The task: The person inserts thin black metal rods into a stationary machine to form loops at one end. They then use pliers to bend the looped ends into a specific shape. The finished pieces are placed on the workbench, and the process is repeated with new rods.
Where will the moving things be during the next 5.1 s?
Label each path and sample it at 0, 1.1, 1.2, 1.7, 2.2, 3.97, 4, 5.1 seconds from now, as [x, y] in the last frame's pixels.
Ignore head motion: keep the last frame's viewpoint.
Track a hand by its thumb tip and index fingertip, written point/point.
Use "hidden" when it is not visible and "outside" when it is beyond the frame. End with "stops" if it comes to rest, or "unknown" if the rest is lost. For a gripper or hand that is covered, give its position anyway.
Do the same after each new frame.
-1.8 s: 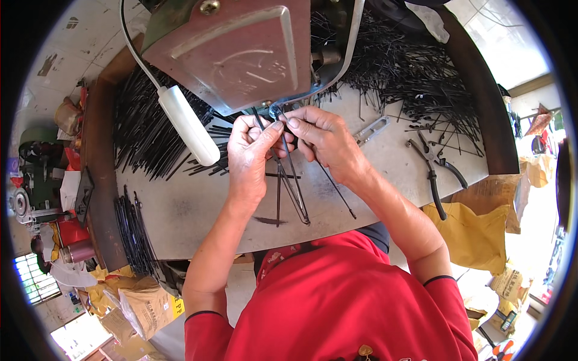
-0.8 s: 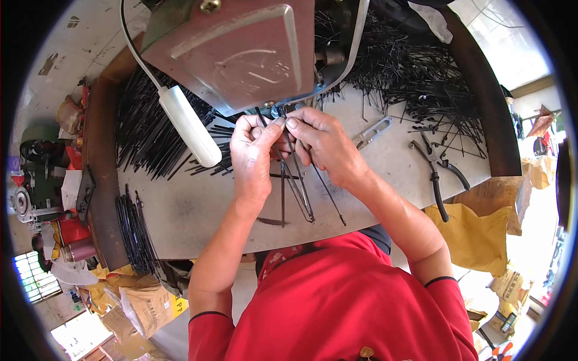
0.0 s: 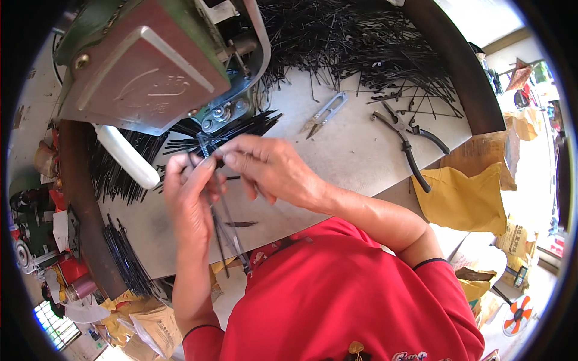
short black metal rod: hidden [223, 194] [221, 175] [222, 137] stops
thin hooked black wire: hidden [300, 96] [280, 106] [231, 128] [231, 121] stops
left hand: [201, 161]/[193, 164] [215, 174]/[221, 173] [214, 165]/[220, 158] [217, 127]/[215, 112] stops
right hand: [235, 155]/[227, 158] [309, 111]/[312, 109] [293, 121]/[291, 118] [243, 132]/[239, 120] [243, 129]/[242, 117] [249, 134]/[241, 118] [249, 134]/[240, 118] [244, 134]/[237, 118]

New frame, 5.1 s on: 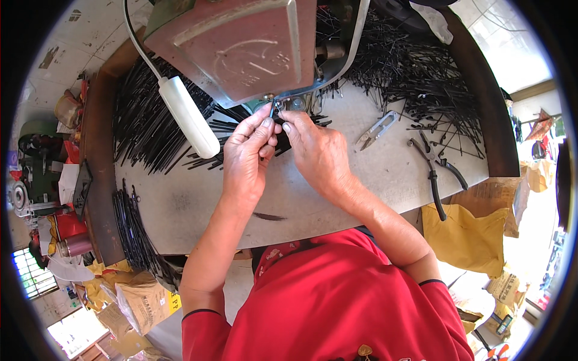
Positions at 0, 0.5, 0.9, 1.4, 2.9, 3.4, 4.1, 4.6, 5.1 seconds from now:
short black metal rod: [273, 131] [272, 120] [271, 112] [284, 139] [297, 134] stops
thin hooked black wire: [281, 118] [285, 116] [288, 114] [302, 142] [285, 122] [283, 121] hidden hidden hidden
left hand: [268, 121]/[270, 107] [263, 122]/[270, 106] [266, 115]/[268, 105] [280, 138]/[284, 132] [268, 114]/[265, 105] stops
right hand: [294, 132]/[291, 115] [292, 125]/[291, 114] [297, 121]/[293, 115] [317, 138]/[309, 131] [292, 114]/[287, 118] stops

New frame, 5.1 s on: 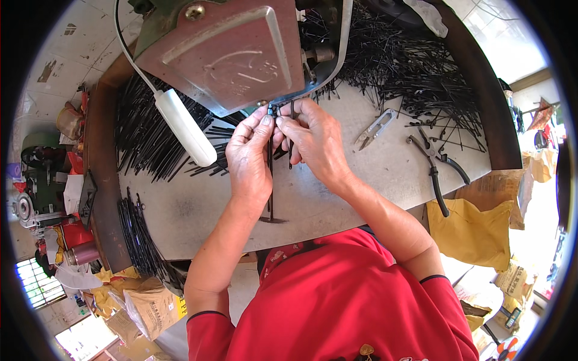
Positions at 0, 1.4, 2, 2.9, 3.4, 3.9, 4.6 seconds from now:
short black metal rod: [291, 135] [295, 139] [295, 137] [294, 138] [294, 139] [310, 152] [330, 155]
thin hooked black wire: hidden [281, 130] [280, 128] [281, 130] [280, 130] [298, 146] [322, 167]
long black double rod: [271, 167] [265, 170] [263, 169] [266, 174] [264, 172] [260, 178] [268, 180]
left hand: [268, 120]/[265, 109] [265, 120]/[266, 111] [265, 119]/[267, 110] [265, 119]/[267, 111] [263, 119]/[264, 121] [264, 130]/[273, 127] [274, 148]/[278, 140]
right hand: [285, 119]/[285, 119] [283, 120]/[282, 122] [285, 118]/[283, 121] [283, 118]/[282, 122] [281, 120]/[282, 127] [297, 144]/[305, 138] [431, 185]/[448, 171]

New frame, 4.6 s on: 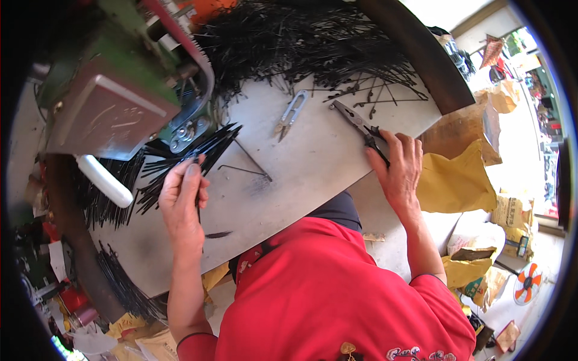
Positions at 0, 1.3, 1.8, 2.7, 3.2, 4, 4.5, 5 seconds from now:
black-handled pliers: [368, 134] [236, 193] [239, 191] [267, 179] [270, 175] [254, 194] [252, 195] [246, 198]
long black double rod: [198, 199] [175, 208] [176, 208] [185, 213] [187, 216] [198, 210] [181, 212] [180, 216]
left hand: [193, 168]/[198, 159] [200, 176]/[190, 169] [202, 176]/[194, 169] [209, 186]/[201, 180] [212, 191]/[203, 185] [197, 181]/[203, 169] [203, 184]/[194, 178] [205, 185]/[197, 180]
right hand: [374, 152]/[388, 132] [264, 207]/[257, 211] [267, 206]/[265, 207] [301, 195]/[291, 171] [312, 181]/[291, 154] [277, 201]/[279, 214] [272, 208]/[276, 209] [268, 203]/[276, 220]

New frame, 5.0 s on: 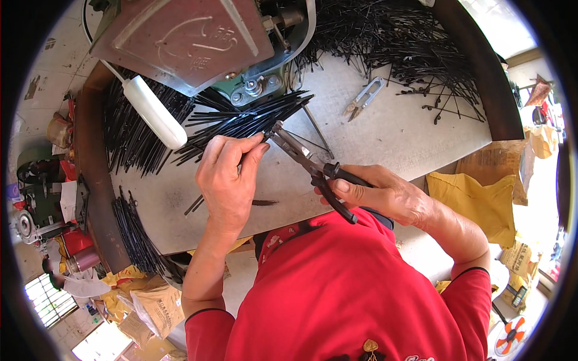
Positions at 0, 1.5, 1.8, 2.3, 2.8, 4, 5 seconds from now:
black-handled pliers: [317, 169] [315, 170] [320, 167] [331, 164] [348, 151] [329, 181] [304, 172]
long black double rod: [228, 174] [229, 175] [230, 176] [235, 178] [247, 181] [233, 169] [234, 168]
left hand: [263, 147]/[257, 139] [266, 148]/[259, 142] [266, 148]/[259, 142] [269, 151]/[262, 146] [280, 160]/[274, 153] [257, 146]/[249, 136] [257, 146]/[253, 129]
right hand: [338, 179]/[331, 199] [333, 177]/[327, 195] [331, 186]/[328, 176] [356, 191]/[354, 175] [384, 165]/[367, 134] [361, 200]/[349, 195] [330, 189]/[311, 196]

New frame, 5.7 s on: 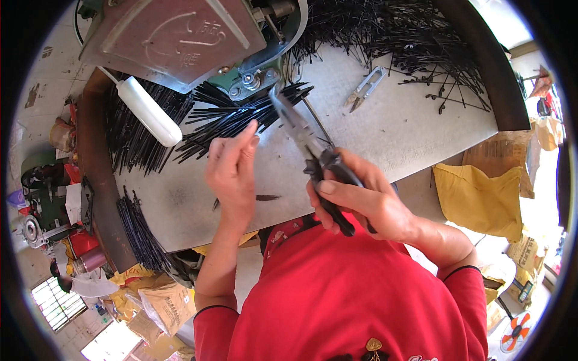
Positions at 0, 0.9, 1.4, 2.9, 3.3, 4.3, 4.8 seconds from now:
black-handled pliers: [315, 155] [303, 164] [309, 164] [425, 139] [334, 170] [336, 176] [347, 180]
long black double rod: [236, 169] [236, 157] [235, 155] [260, 172] [263, 168] [262, 161] [267, 154]
left hand: [256, 140]/[252, 124] [250, 133]/[251, 120] [253, 135]/[255, 121] [261, 134]/[268, 122] [269, 134]/[277, 128] [285, 142]/[283, 129] [291, 135]/[292, 117]
right hand: [326, 184]/[323, 186] [327, 178]/[317, 198] [337, 171]/[326, 192] [420, 168]/[427, 160] [358, 187]/[343, 192] [341, 207]/[354, 200] [361, 211]/[363, 213]

